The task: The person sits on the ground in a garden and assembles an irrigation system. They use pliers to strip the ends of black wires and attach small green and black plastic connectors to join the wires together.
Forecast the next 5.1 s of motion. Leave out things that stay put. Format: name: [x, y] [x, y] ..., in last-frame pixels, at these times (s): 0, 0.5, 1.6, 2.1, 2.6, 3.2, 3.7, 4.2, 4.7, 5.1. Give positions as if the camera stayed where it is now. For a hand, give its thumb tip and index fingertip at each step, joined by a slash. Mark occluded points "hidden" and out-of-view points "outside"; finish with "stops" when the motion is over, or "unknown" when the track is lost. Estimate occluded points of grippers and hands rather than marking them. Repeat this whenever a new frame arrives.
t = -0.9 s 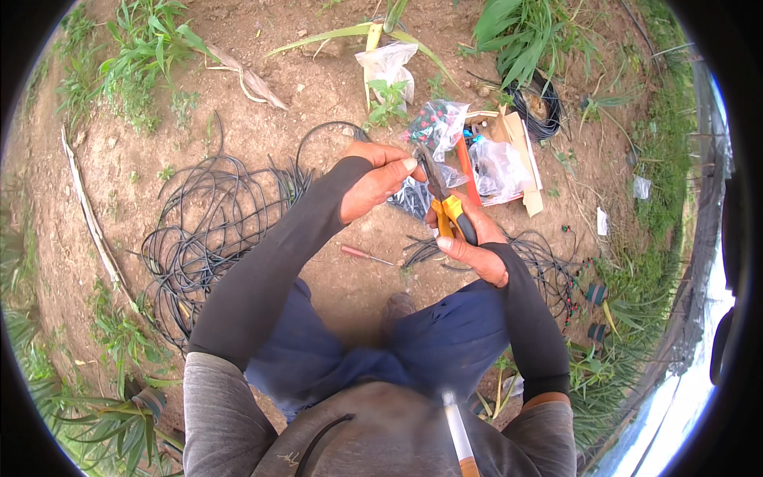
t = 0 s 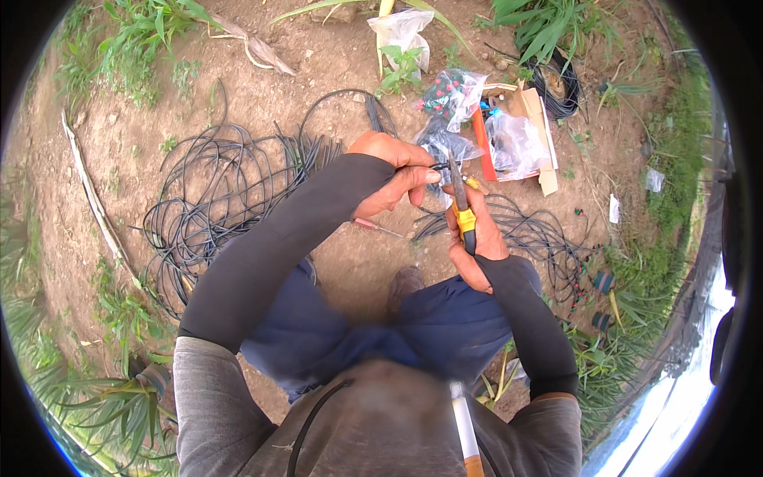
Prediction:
yellow-handled pliers: [461, 207] [451, 210] [455, 211] [452, 199] [456, 194] [445, 198] [444, 188] [458, 178] [496, 170] [502, 218]
long thin black tube: [317, 103] [314, 106] [321, 106] [312, 109] [318, 104] [337, 102] [332, 105] [333, 100] [348, 97] [338, 100]
left hand: [433, 177]/[427, 189] [404, 198]/[420, 162] [427, 179]/[421, 180] [420, 167]/[416, 157] [421, 155]/[426, 140] [426, 146]/[417, 174] [417, 138]/[425, 168] [417, 133]/[431, 154] [440, 159]/[447, 180] [403, 133]/[415, 149]
right hand: [460, 241]/[451, 189] [453, 252]/[437, 200] [456, 245]/[446, 193] [449, 245]/[436, 191] [448, 245]/[437, 187] [444, 240]/[437, 185] [440, 233]/[440, 164] [438, 215]/[454, 161] [465, 183]/[474, 157] [490, 227]/[491, 213]

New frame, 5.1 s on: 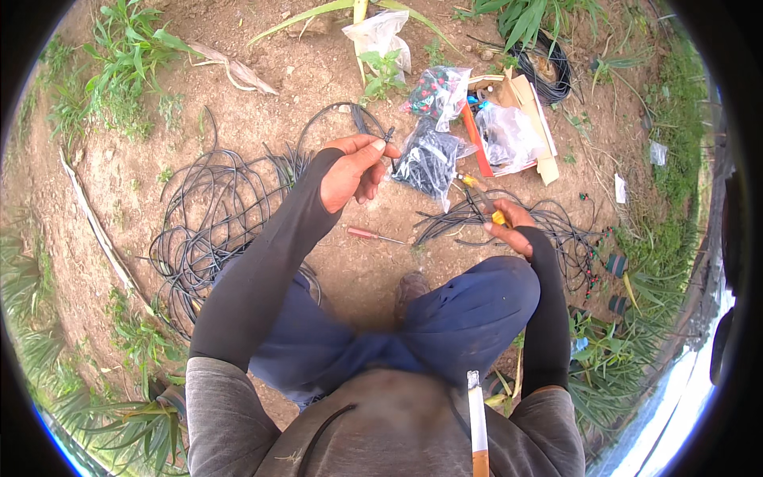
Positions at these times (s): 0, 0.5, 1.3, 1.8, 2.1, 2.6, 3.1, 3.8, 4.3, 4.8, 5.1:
yellow-handled pliers: [497, 217] [460, 272] [460, 272] [460, 272] hidden hidden hidden hidden hidden hidden hidden
long thin black tube: [311, 120] [314, 121] [318, 114] [337, 113] [339, 182] [313, 132] [294, 127] [278, 146] [318, 144] [306, 162] [305, 167]
small black plastic connector: hidden hidden hidden hidden hidden hidden hidden hidden [513, 133] [449, 149] [453, 146]
left hand: [380, 145]/[395, 159] [369, 251]/[368, 248] [380, 168]/[382, 165] [370, 169]/[377, 167] [332, 169]/[339, 162] [346, 171]/[348, 161] [359, 165]/[359, 154] [377, 131]/[380, 125] [395, 130]/[404, 117] [410, 141]/[418, 133] [411, 151]/[413, 143]
right hand: [488, 227]/[488, 212] [455, 280]/[460, 269] [441, 270]/[442, 262] [437, 194]/[446, 184] [430, 207]/[429, 201] [425, 199]/[431, 194] [430, 189]/[429, 186] [487, 195]/[486, 189] [517, 150]/[513, 109] [458, 150]/[459, 129] [459, 145]/[458, 129]

